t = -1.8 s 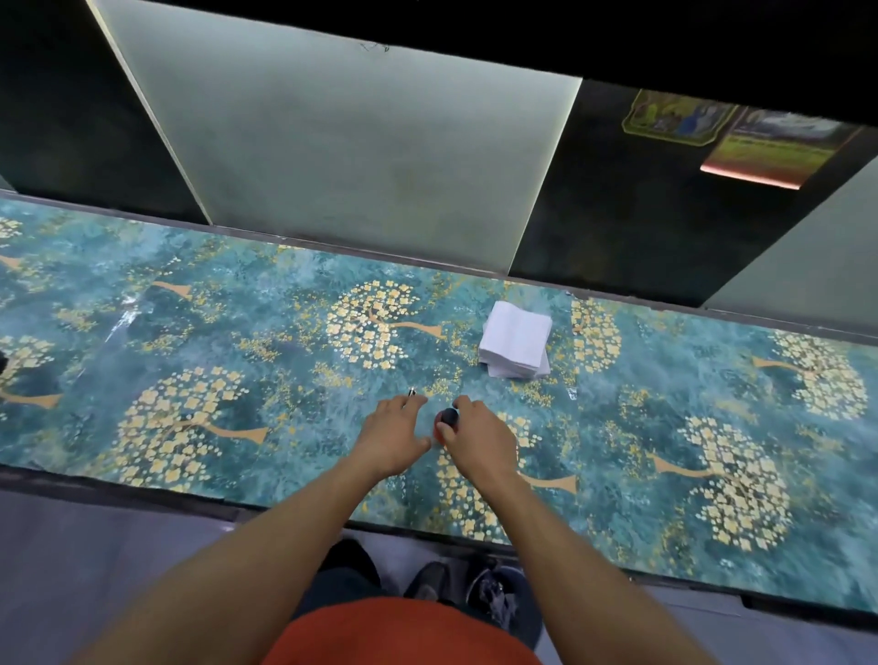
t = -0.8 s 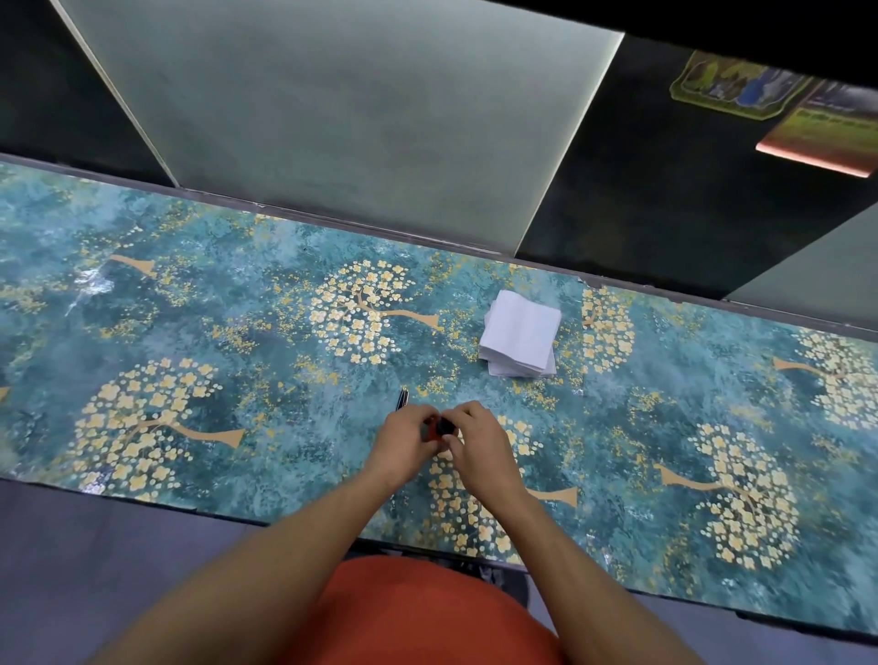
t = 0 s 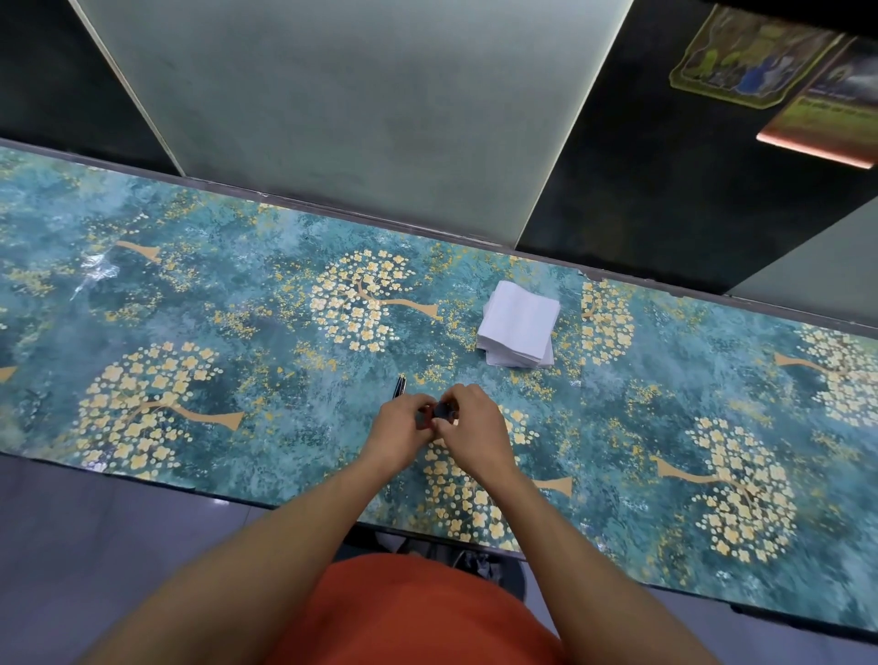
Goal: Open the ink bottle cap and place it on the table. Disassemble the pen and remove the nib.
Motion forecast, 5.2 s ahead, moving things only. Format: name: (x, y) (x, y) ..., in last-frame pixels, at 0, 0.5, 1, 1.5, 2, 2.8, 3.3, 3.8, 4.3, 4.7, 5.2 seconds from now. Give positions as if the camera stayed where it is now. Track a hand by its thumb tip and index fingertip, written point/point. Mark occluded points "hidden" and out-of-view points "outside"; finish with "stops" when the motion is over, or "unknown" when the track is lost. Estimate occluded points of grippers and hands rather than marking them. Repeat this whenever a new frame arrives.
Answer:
black ink bottle cap: (443, 410) (444, 410) (442, 411) (441, 409) (443, 409) (472, 401) (472, 426) (472, 426) (472, 426) (472, 426) hidden
black pen barrel: hidden hidden hidden hidden hidden hidden (391, 415) (390, 388) (378, 412) (370, 429) (372, 416)
black pen cap: (399, 387) (399, 387) (399, 387) (399, 387) (399, 387) (399, 387) (399, 391) (396, 364) (389, 344) (405, 376) (383, 395)
left hand: (435, 431)/(440, 407) (437, 433)/(440, 409) (435, 431)/(438, 409) (435, 431)/(439, 410) (435, 430)/(440, 410) (443, 435)/(437, 408) (402, 418)/(384, 412) (394, 393)/(388, 393) (383, 396)/(380, 396) (375, 413)/(371, 414) (381, 403)/(376, 401)
right hand: (435, 421)/(441, 409) (437, 419)/(437, 404) (430, 414)/(443, 393) (429, 409)/(449, 391) (428, 414)/(449, 398) (469, 407)/(467, 392) (492, 398)/(482, 370) (395, 351)/(415, 353) (384, 349)/(390, 349) (407, 384)/(415, 372) (371, 367)/(385, 371)

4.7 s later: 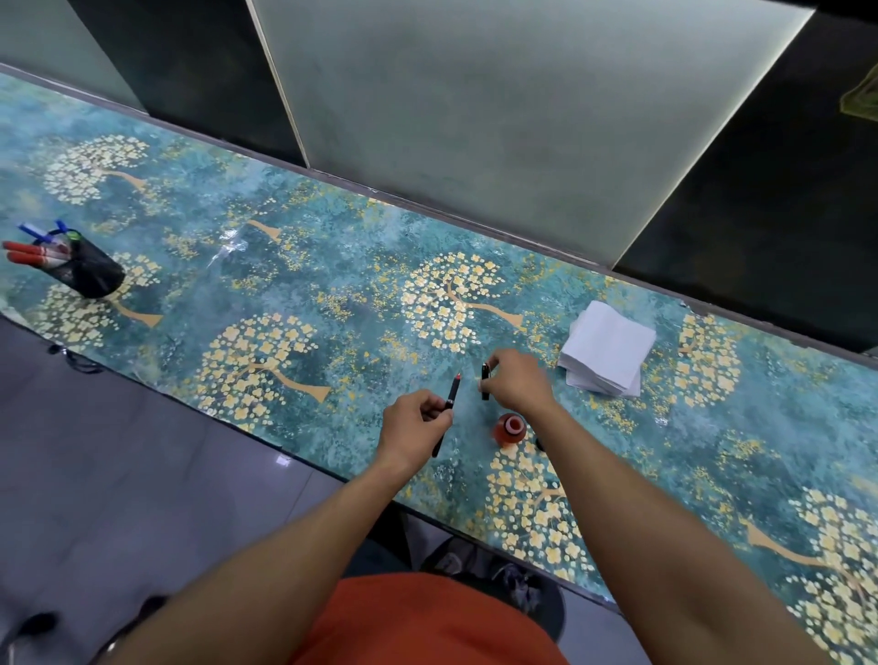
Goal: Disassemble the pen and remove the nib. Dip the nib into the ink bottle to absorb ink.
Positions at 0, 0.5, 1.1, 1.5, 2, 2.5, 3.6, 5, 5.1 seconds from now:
black pen barrel: (443, 426) (448, 414) (459, 433) (460, 442) (440, 435) (474, 391) (495, 416) (467, 425) (467, 425)
black pen cap: (486, 381) (468, 388) stops
small grey pen tip section: (456, 383) (462, 381) (473, 389) (472, 392) (469, 383) hidden (458, 392) stops
red pen nib: hidden hidden hidden hidden hidden hidden (478, 418) (473, 381) (491, 383)
left hand: (450, 412)/(446, 412) (458, 403)/(454, 401) (468, 414)/(468, 410) (469, 421)/(470, 417) (441, 419)/(437, 416) (457, 397)/(457, 387) (470, 421)/(478, 418) (466, 389)/(464, 384) (488, 388)/(488, 383)
right hand: (483, 389)/(493, 379) (455, 367)/(467, 373) (475, 387)/(479, 379) (468, 386)/(476, 381) (468, 395)/(467, 384) (465, 400)/(463, 391) (493, 412)/(499, 420) (483, 369)/(487, 376) (497, 373)/(501, 380)

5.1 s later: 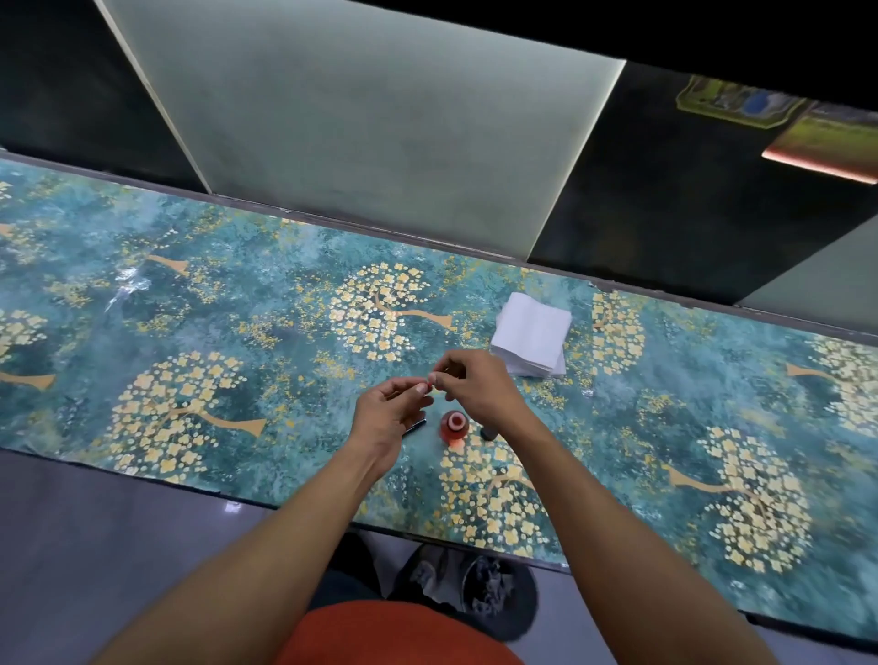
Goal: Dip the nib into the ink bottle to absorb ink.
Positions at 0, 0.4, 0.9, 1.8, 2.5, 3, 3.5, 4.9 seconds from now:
red pen nib: (428, 385) (467, 391) (463, 410) stops
left hand: (426, 390)/(425, 386) (465, 403)/(471, 395) (464, 417)/(466, 411) stops
right hand: (432, 374)/(437, 381) (471, 386)/(470, 390) (471, 405)/(471, 404) (466, 407)/(467, 407) (470, 405)/(478, 407) stops

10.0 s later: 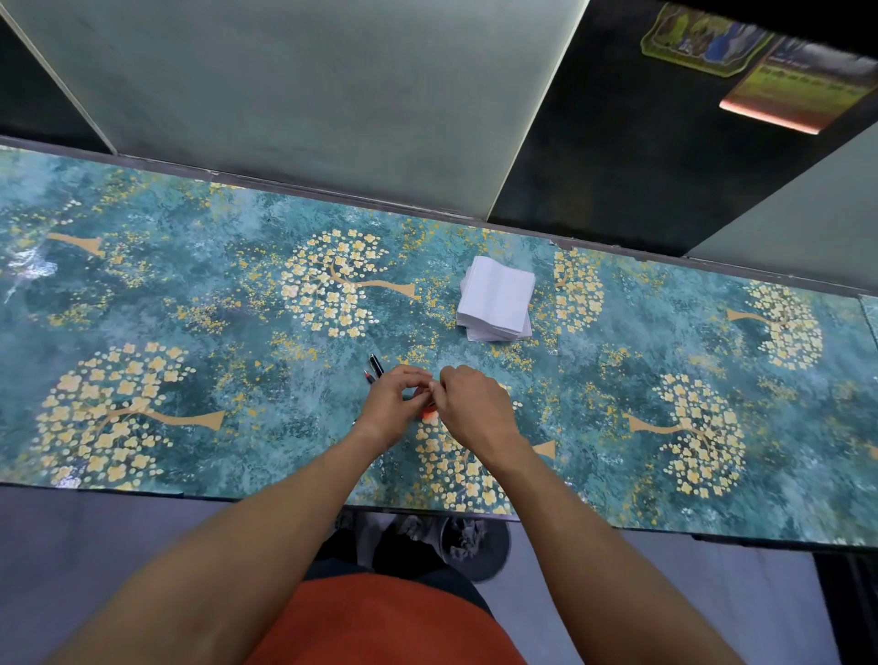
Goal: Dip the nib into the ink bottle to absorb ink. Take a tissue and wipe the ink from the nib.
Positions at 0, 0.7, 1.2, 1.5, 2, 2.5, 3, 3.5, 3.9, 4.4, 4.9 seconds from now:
red pen nib: (429, 388) (435, 379) (425, 373) (415, 375) (402, 379) (415, 379) (409, 378) (407, 384) (409, 383) (423, 375) (437, 369)
white tissue: (497, 293) (497, 293) (497, 293) (497, 293) (497, 293) (497, 293) (497, 293) (503, 285) (504, 284) (515, 282) (467, 367)
left hand: (428, 394)/(434, 388) (434, 395)/(438, 386) (429, 379)/(430, 371) (422, 384)/(422, 377) (408, 383)/(408, 381) (403, 379)/(410, 372) (401, 378)/(409, 373) (397, 385)/(406, 377) (405, 378)/(411, 381) (423, 380)/(420, 377) (427, 374)/(431, 368)
right hand: (436, 376)/(447, 386) (440, 359)/(451, 376) (469, 357)/(473, 387) (476, 353)/(476, 383) (510, 343)/(498, 362) (492, 316)/(491, 320) (483, 318)/(485, 303) (488, 311)/(479, 298) (480, 314)/(483, 299) (496, 294)/(512, 302) (474, 376)/(469, 365)

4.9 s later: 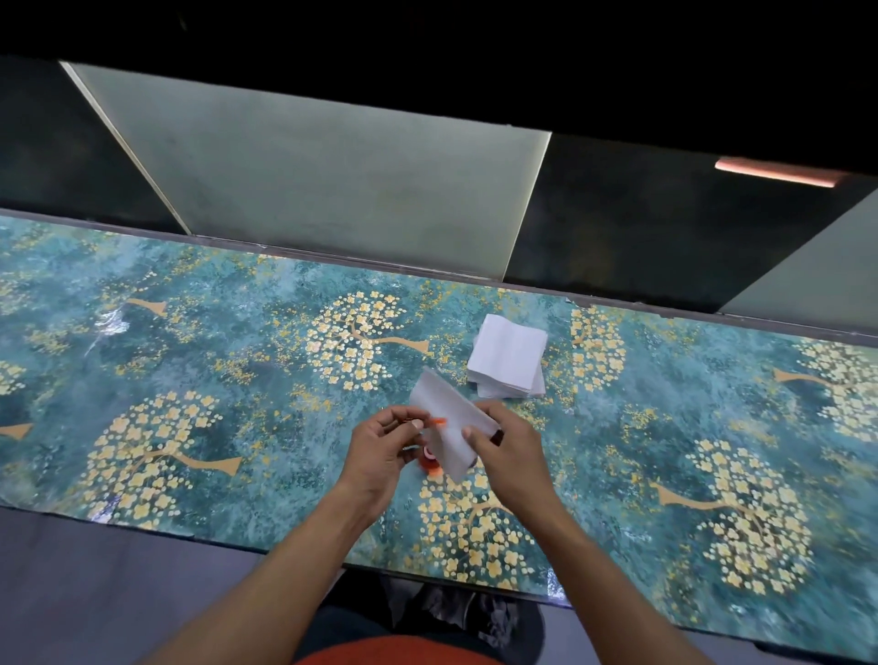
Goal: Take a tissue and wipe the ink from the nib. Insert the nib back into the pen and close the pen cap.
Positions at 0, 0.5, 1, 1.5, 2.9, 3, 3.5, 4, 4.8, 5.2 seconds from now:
red pen nib: (431, 422) hidden hidden hidden hidden hidden hidden (469, 444) (441, 433) (399, 426)
white tissue: (451, 420) (436, 438) (442, 443) (456, 438) (457, 437) (458, 436) (467, 430) (508, 416) (528, 458) (528, 458)
left hand: (421, 427)/(425, 421) (433, 444)/(433, 432) (441, 463)/(444, 438) (443, 452)/(446, 471) (460, 440)/(446, 481) (460, 438)/(442, 484) (452, 459)/(452, 467) (456, 457)/(456, 460) (428, 444)/(431, 451) (397, 448)/(403, 442)
right hand: (467, 431)/(461, 419) (456, 435)/(444, 411) (452, 436)/(440, 451) (467, 430)/(457, 435) (457, 440)/(450, 429) (458, 439)/(449, 437) (479, 423)/(469, 427) (522, 422)/(517, 416) (548, 404)/(542, 403) (401, 428)/(401, 435)

